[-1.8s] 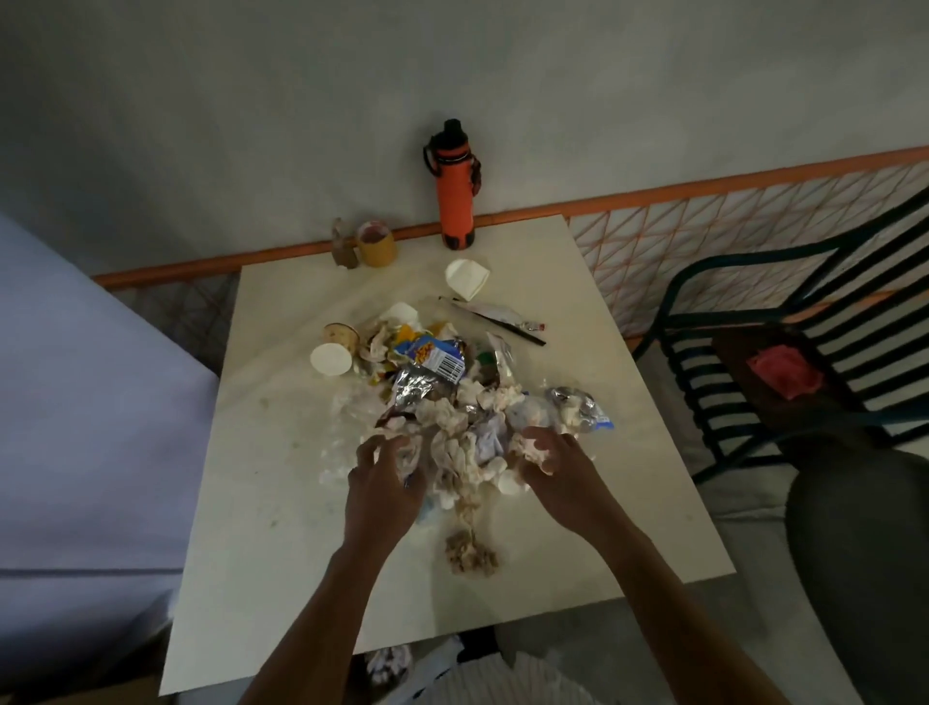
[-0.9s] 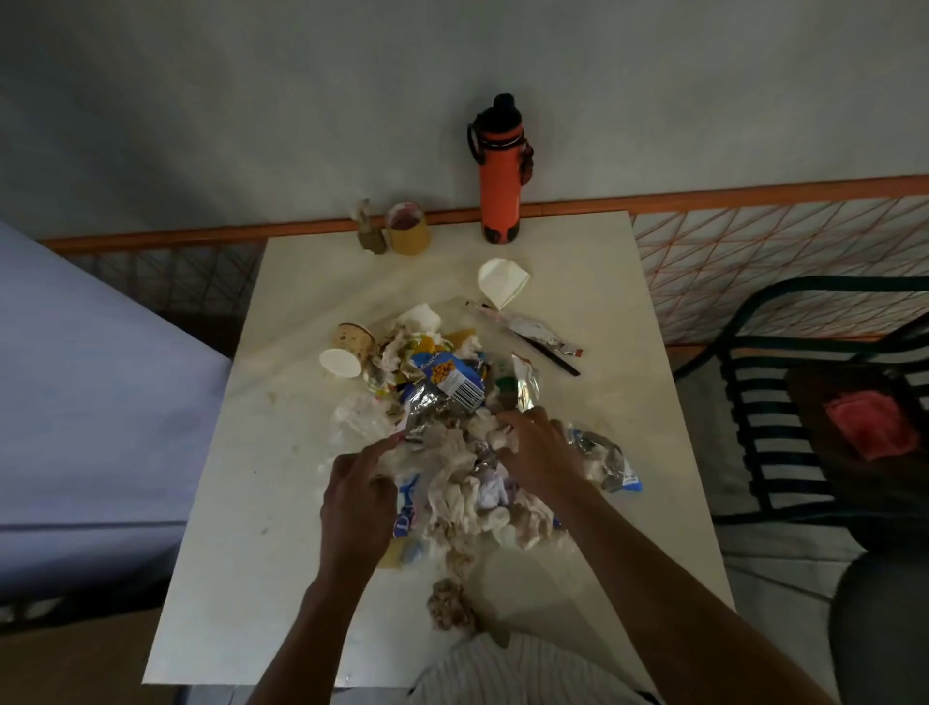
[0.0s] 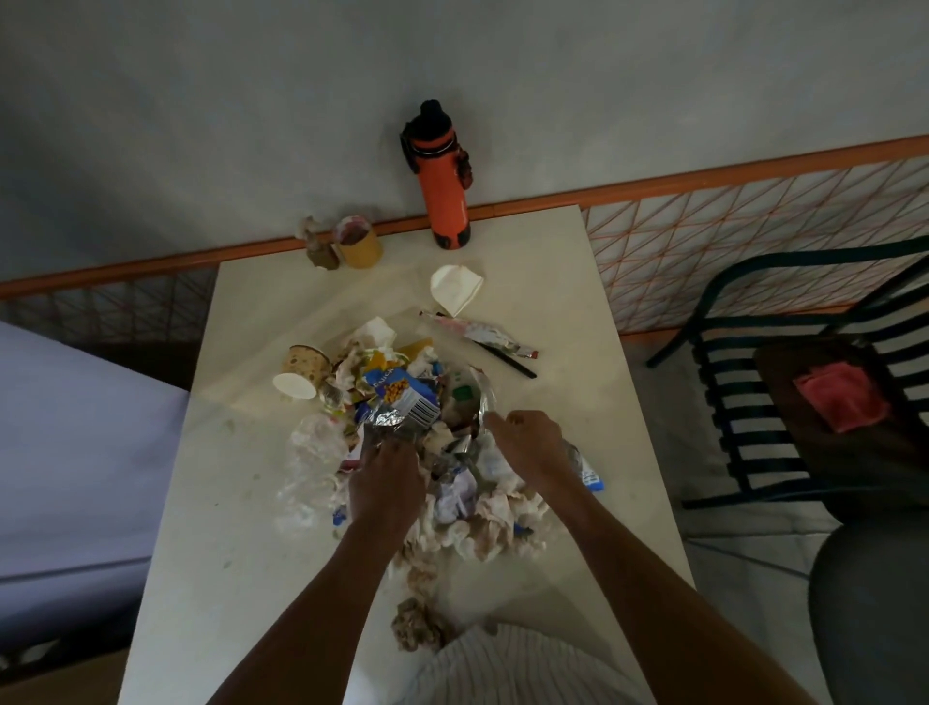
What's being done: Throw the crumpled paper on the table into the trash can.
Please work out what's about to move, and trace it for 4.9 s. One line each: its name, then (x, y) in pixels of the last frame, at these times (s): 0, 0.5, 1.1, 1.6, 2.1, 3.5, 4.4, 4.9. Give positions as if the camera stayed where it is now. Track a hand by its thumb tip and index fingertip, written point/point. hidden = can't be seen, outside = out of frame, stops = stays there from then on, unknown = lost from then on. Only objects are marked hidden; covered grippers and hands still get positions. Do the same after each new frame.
crumpled beige tissue wad: (367, 479) (374, 478) (335, 483) (315, 490) (387, 456) hidden hidden (411, 443)
left hand: (419, 461)/(408, 450) (384, 479)/(394, 466) (358, 478)/(330, 474) (329, 492)/(321, 498) (394, 455)/(397, 436) (408, 461)/(407, 444) (441, 437)/(443, 427) (428, 443)/(426, 434)
right hand: (490, 414)/(505, 445) (512, 440)/(495, 432) (489, 474)/(516, 452) (504, 478)/(506, 471) (531, 474)/(511, 476) (536, 488)/(552, 461) (535, 496)/(553, 496) (546, 482)/(555, 498)

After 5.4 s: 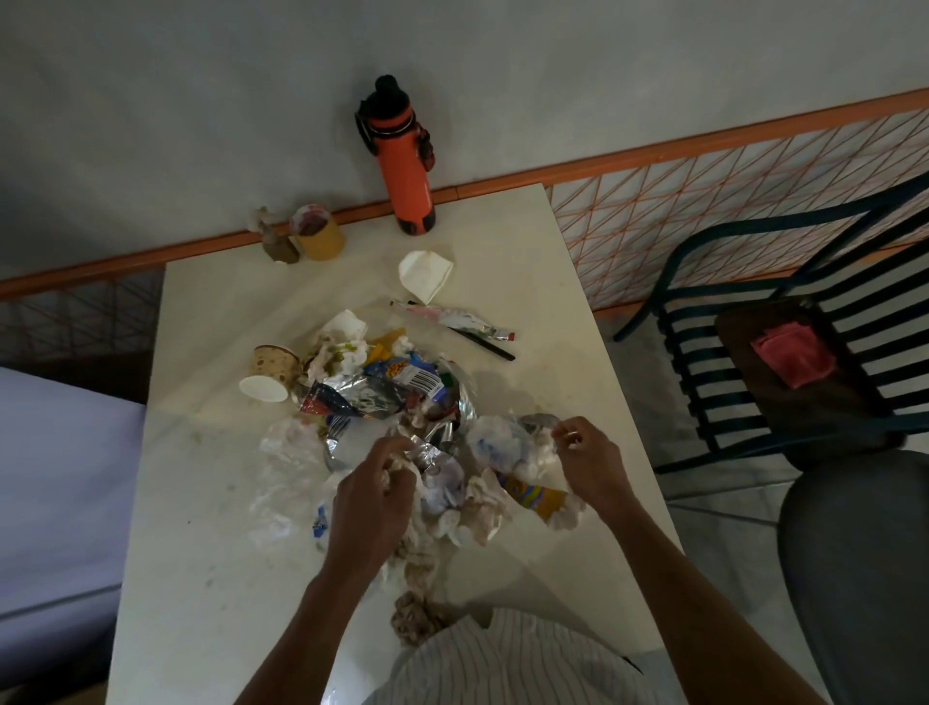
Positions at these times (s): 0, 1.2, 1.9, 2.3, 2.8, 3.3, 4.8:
crumpled beige tissue wad: (398, 467) hidden (443, 494) (387, 552) (313, 578) (276, 603) outside
crumpled brown and white paper wad: (415, 618) (415, 618) (415, 618) (415, 618) (415, 618) (427, 611) (500, 625)
left hand: (405, 467)/(418, 454) (500, 495)/(463, 467) (462, 492)/(452, 513) (422, 546)/(397, 542) (331, 562)/(337, 580) (302, 599)/(287, 606) outside
right hand: (569, 449)/(553, 440) (567, 447)/(569, 459) (533, 495)/(530, 498) (488, 493)/(512, 517) (432, 606)/(435, 577) (422, 630)/(430, 603) (490, 639)/(497, 617)

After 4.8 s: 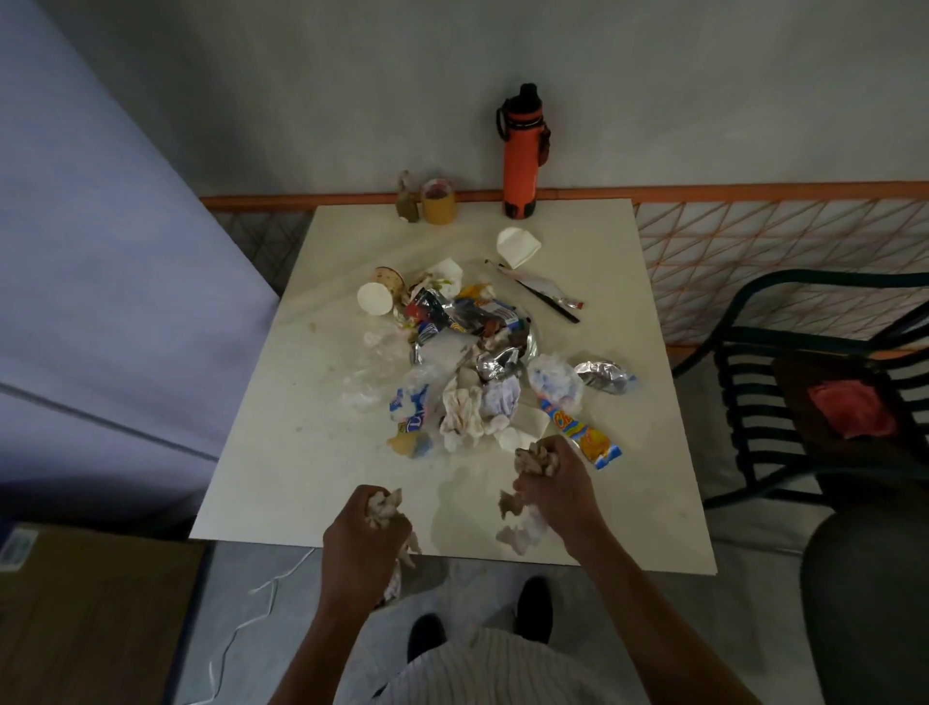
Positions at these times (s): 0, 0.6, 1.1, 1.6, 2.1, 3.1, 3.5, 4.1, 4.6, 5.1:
crumpled beige tissue wad: (383, 509) (294, 586) (260, 648) outside outside (320, 613) (335, 602) (354, 589) (367, 580) (358, 590)
crumpled brown and white paper wad: (528, 487) (433, 639) outside outside outside (340, 654) (362, 589) (375, 593) (374, 592) (323, 606)
left hand: (400, 521)/(396, 513) (309, 595)/(301, 593) (274, 643)/(269, 651) outside outside (326, 623)/(322, 612) (358, 582)/(357, 561) (370, 586)/(370, 553) (362, 590)/(366, 546) (299, 645)/(309, 594)
right hand: (521, 482)/(531, 466) (397, 583)/(430, 592) (404, 636)/(403, 641) outside outside (338, 616)/(343, 607) (347, 569)/(349, 560) (366, 570)/(369, 558) (371, 575)/(375, 555) (335, 625)/(343, 603)

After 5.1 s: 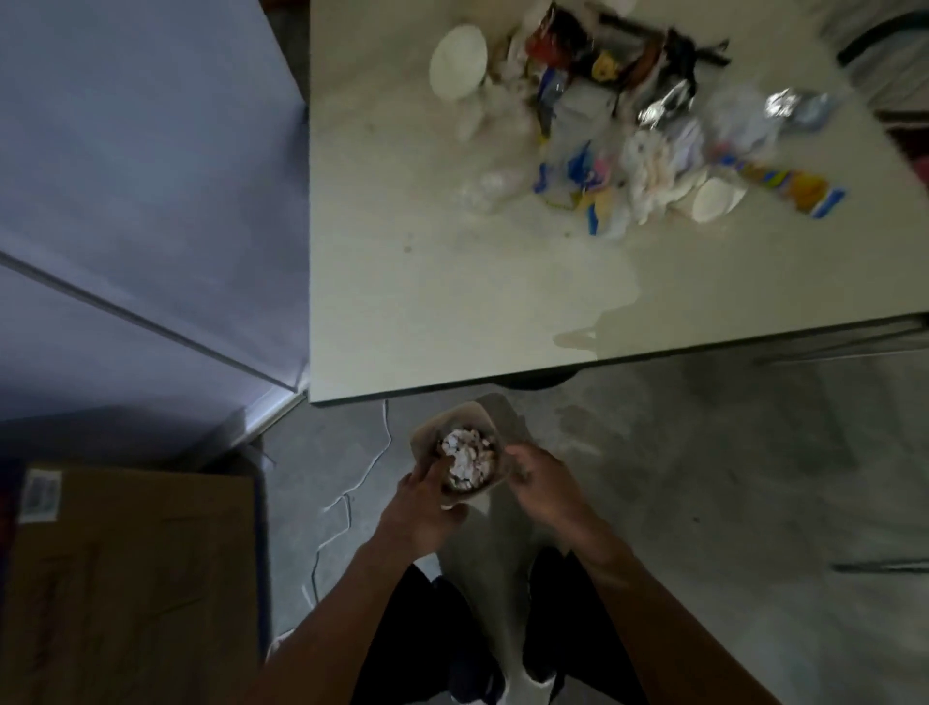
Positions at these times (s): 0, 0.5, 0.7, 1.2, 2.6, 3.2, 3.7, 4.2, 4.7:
crumpled cream paper napkins: (647, 170) (647, 170) (647, 170) (647, 170) (663, 117) (604, 78) (653, 63) hidden hidden
crumpled lavender-white paper: (685, 147) (685, 147) (685, 147) (685, 147) (694, 135) (660, 147) (733, 146) hidden hidden
left hand: (466, 508)/(451, 455) (455, 450)/(438, 353) (484, 410)/(467, 303) (704, 224)/(671, 132) (684, 88)/(666, 83) (639, 46)/(650, 33) outside/(685, 22) (698, 139)/(665, 120) (656, 135)/(640, 111)
right hand: (506, 475)/(502, 454) (555, 426)/(576, 342) (620, 382)/(651, 282) (856, 185)/(871, 110) (729, 90)/(725, 71) (699, 104)/(696, 97) (776, 61)/(764, 72) (719, 116)/(707, 124) (684, 133)/(685, 137)

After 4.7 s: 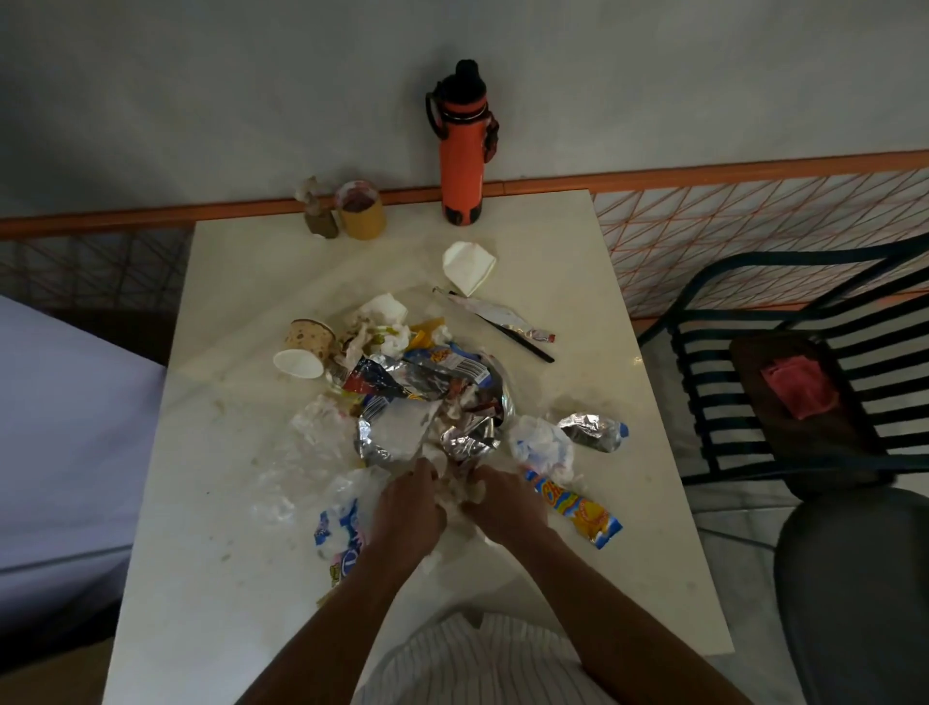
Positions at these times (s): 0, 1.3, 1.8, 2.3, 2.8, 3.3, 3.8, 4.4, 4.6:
crumpled cream paper napkins: hidden (391, 484) (390, 470) (405, 479) (423, 491) (439, 500) (398, 413) (353, 326) (349, 328)
crumpled lavender-white paper: hidden (519, 481) (525, 503) (517, 455) (510, 410) (504, 367) (445, 319) (442, 306) (444, 295)
left hand: (438, 500)/(433, 468) (406, 492)/(416, 466) (422, 497)/(423, 459) (430, 476)/(435, 463) (455, 512)/(445, 478) (450, 499)/(444, 486) (413, 410)/(417, 392) (355, 327)/(348, 312) (356, 329)/(349, 322)
right hand: (462, 498)/(474, 484) (492, 478)/(499, 487) (489, 515)/(507, 509) (487, 506)/(504, 516) (505, 448)/(501, 463) (493, 372)/(486, 368) (439, 326)/(433, 313) (430, 312)/(428, 308) (434, 301)/(428, 296)

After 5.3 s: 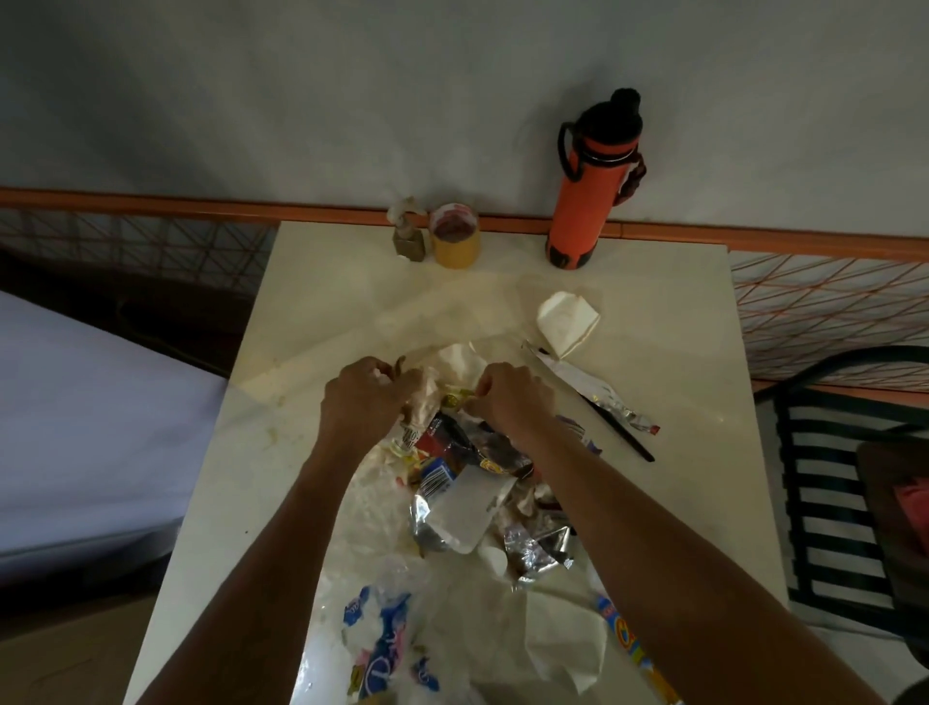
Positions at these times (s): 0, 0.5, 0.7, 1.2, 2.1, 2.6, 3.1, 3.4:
crumpled cream paper napkins: (408, 392) (397, 399) (393, 402) (382, 409) (436, 598) (438, 646) outside outside
crumpled lavender-white paper: (540, 387) (540, 406) (540, 414) (577, 457) (607, 625) (605, 704) outside outside
left hand: (417, 370)/(400, 381) (438, 401)/(427, 393) (442, 397)/(434, 388) (398, 407)/(402, 417) (478, 601)/(464, 595) (454, 655)/(466, 655) outside outside
right hand: (464, 401)/(482, 389) (506, 383)/(514, 381) (538, 383)/(534, 380) (537, 420)/(553, 411) (595, 584)/(588, 570) (601, 658)/(597, 647) outside outside

